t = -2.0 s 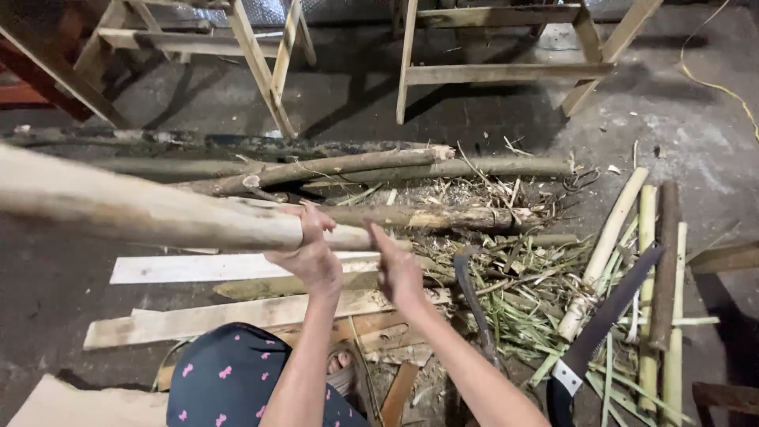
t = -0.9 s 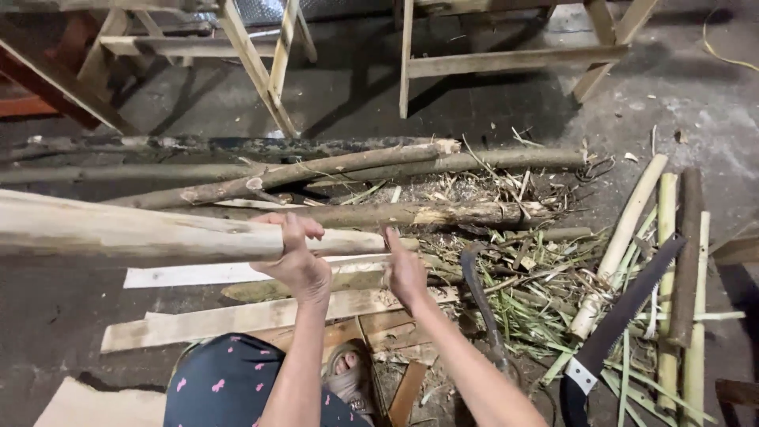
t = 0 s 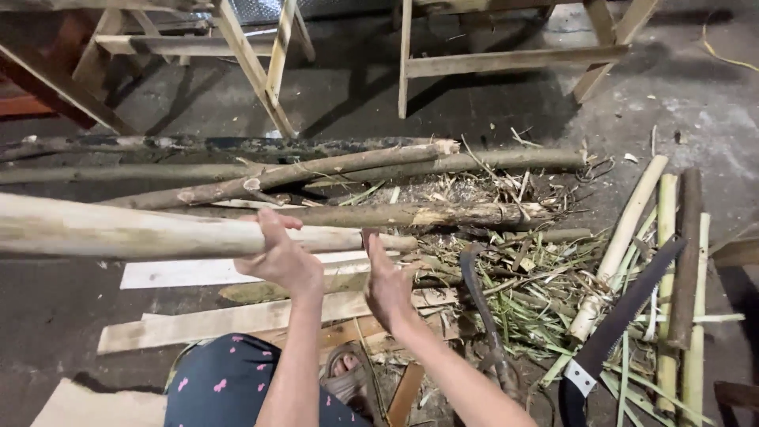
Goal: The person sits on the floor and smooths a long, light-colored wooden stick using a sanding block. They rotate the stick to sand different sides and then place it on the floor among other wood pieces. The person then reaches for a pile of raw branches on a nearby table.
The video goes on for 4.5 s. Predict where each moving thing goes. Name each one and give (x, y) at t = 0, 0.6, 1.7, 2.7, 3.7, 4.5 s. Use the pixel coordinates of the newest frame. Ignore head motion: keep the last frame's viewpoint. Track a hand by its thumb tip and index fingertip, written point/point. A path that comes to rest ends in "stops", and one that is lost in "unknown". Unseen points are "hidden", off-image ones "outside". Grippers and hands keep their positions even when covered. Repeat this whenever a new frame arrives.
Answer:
long peeled wooden stick: (225, 237) (219, 232) (203, 242) (217, 275) (184, 271) (243, 256)
maroon sanding block: (370, 242) (360, 239) (387, 299) (313, 246) (366, 233) (368, 237)
left hand: (262, 209)/(251, 223) (261, 214)/(252, 222) (208, 219)/(196, 247) (193, 238)/(201, 252) (229, 252)/(232, 246) (318, 249)/(297, 227)
right hand: (378, 279)/(372, 230) (366, 236)/(348, 235) (400, 315)/(386, 280) (335, 270)/(311, 242) (371, 238)/(357, 226) (375, 261)/(363, 214)

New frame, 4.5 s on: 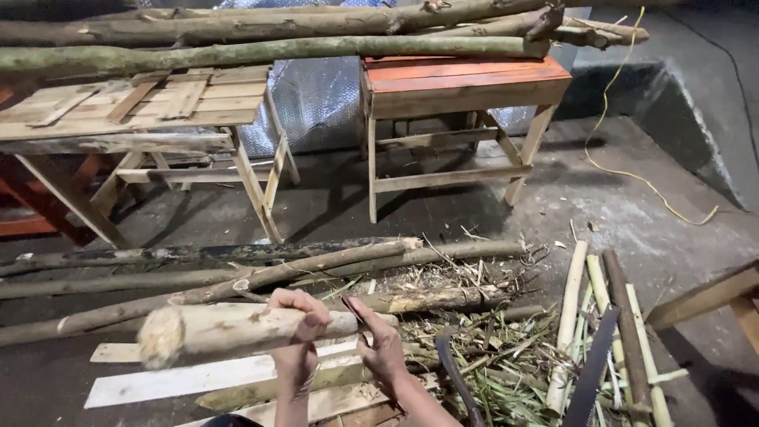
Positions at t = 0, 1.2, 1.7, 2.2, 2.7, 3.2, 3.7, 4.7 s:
long peeled wooden stick: (267, 327) (285, 305) (294, 261) (307, 265) (319, 263) (300, 264) (259, 300) (245, 264)
maroon sanding block: (357, 318) hidden hidden (458, 321) (385, 295) (386, 296) (392, 317) (529, 395)
left hand: (324, 317)/(307, 303) (316, 312)/(310, 288) (224, 214)/(178, 186) (289, 240)/(242, 208) (351, 258)/(326, 252) (338, 266)/(329, 258) (309, 283)/(296, 285) (346, 275)/(335, 274)

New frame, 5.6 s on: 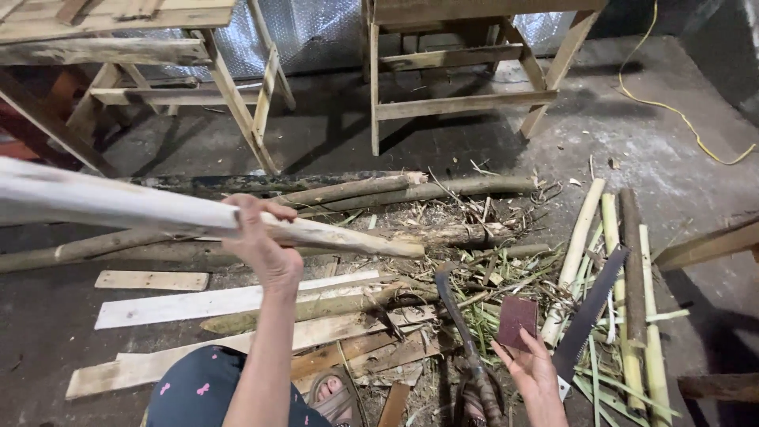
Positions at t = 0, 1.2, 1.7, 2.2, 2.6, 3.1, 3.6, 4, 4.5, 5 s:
long peeled wooden stick: (225, 221) (307, 228) (251, 206) (236, 207) (237, 208) (224, 219) (246, 220) (255, 222) (247, 222) (246, 223)
maroon sanding block: (517, 321) (702, 405) (595, 326) (495, 253) (420, 198) (385, 237) (375, 252) (374, 249) (377, 251) (390, 246)
hooked machete: (461, 326) (693, 279) (637, 333) (605, 301) stops
left hand: (252, 195)/(245, 199) (227, 202)/(236, 205) (240, 194)/(210, 190) (129, 187)/(134, 161) (116, 203)/(151, 146) (102, 214)/(163, 177) (137, 234)/(189, 177) (163, 232)/(205, 197) (155, 225)/(192, 194) (196, 235)/(152, 210)
right hand: (522, 335)/(530, 324) outside/(723, 397) (617, 425)/(610, 404) unknown

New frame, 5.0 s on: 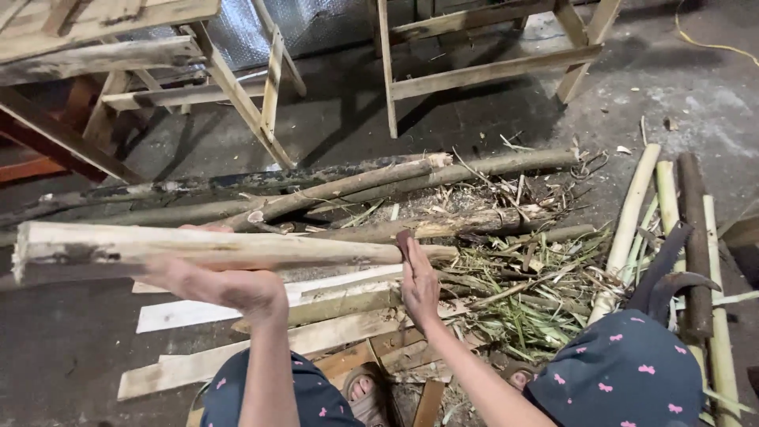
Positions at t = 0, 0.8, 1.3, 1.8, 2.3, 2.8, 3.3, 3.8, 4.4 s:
long peeled wooden stick: (237, 251) (231, 242) (248, 242) (278, 241) (259, 255) (235, 253) (238, 268) (232, 270) (216, 282)
maroon sanding block: (406, 247) (413, 237) (359, 252) (367, 229) (447, 174) (513, 138) (493, 176) (491, 192) (452, 192)
left hand: (180, 277)/(134, 251) (189, 224)/(133, 245) (255, 209)/(273, 233) (223, 225)/(261, 216) (183, 250)/(222, 248) (158, 249)/(181, 250) (143, 274)/(179, 266) (140, 277)/(175, 270) (106, 293)/(138, 280)
right hand: (402, 262)/(404, 237) (415, 254)/(414, 231) (372, 276)/(355, 241) (380, 234)/(354, 220) (439, 176)/(448, 156) (515, 154)/(508, 156) (504, 178)/(495, 160) (481, 193)/(480, 171) (467, 201)/(475, 226)

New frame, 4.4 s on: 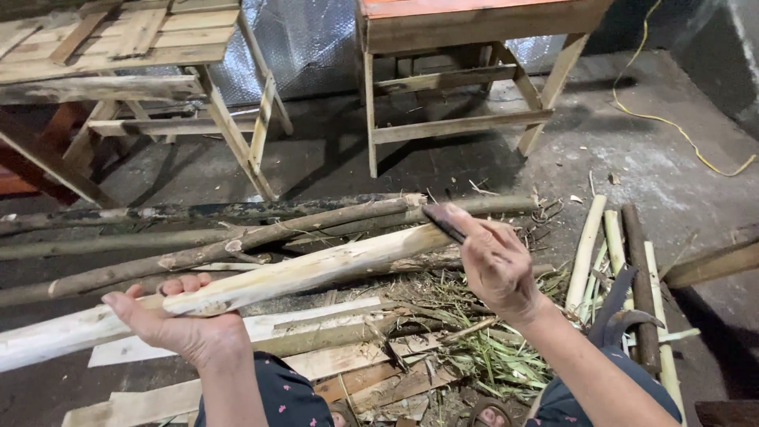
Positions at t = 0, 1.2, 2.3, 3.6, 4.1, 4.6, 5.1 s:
long peeled wooden stick: (213, 299) (170, 274) (264, 235) (251, 244) (239, 243) (247, 228) (236, 248)
maroon sanding block: (446, 223) (428, 275) (414, 250) (328, 258) (432, 255) (423, 250) (362, 268)
left hand: (107, 303)/(136, 293) (219, 246)/(220, 248) (282, 237)/(262, 217) (265, 241)/(232, 218) (278, 235)/(229, 230) (279, 233)/(237, 211) (277, 232)/(245, 228)
right hand: (456, 233)/(468, 250) (436, 287)/(413, 263) (412, 259)/(400, 239) (331, 271)/(324, 233) (428, 253)/(428, 245) (422, 244)/(420, 236) (359, 279)/(359, 257)

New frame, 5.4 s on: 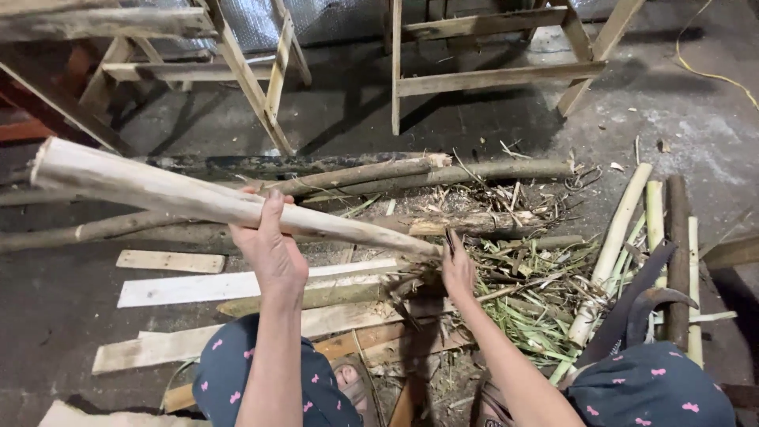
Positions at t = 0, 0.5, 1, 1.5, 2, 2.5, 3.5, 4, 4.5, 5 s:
long peeled wooden stick: (243, 209) (241, 216) (240, 215) (243, 216) (244, 218) (244, 219) (245, 220) (248, 229) (240, 227) (242, 227)
maroon sanding block: (451, 243) (421, 228) (439, 224) (393, 240) (399, 240) (395, 239) (389, 241) (417, 249) (388, 242) (422, 252)
left hand: (277, 190)/(248, 192) (274, 195)/(248, 200) (274, 195)/(249, 201) (274, 195)/(251, 202) (273, 194)/(250, 202) (272, 194)/(249, 202) (276, 194)/(252, 202) (272, 204)/(248, 211) (268, 199)/(240, 205) (254, 201)/(228, 208)
right hand: (444, 243)/(447, 229) (441, 219)/(430, 215) (440, 222)/(438, 215) (393, 253)/(396, 225) (398, 250)/(400, 219) (389, 254)/(389, 228) (389, 256)/(388, 227) (410, 259)/(414, 230) (385, 263)/(387, 231) (414, 259)/(420, 238)

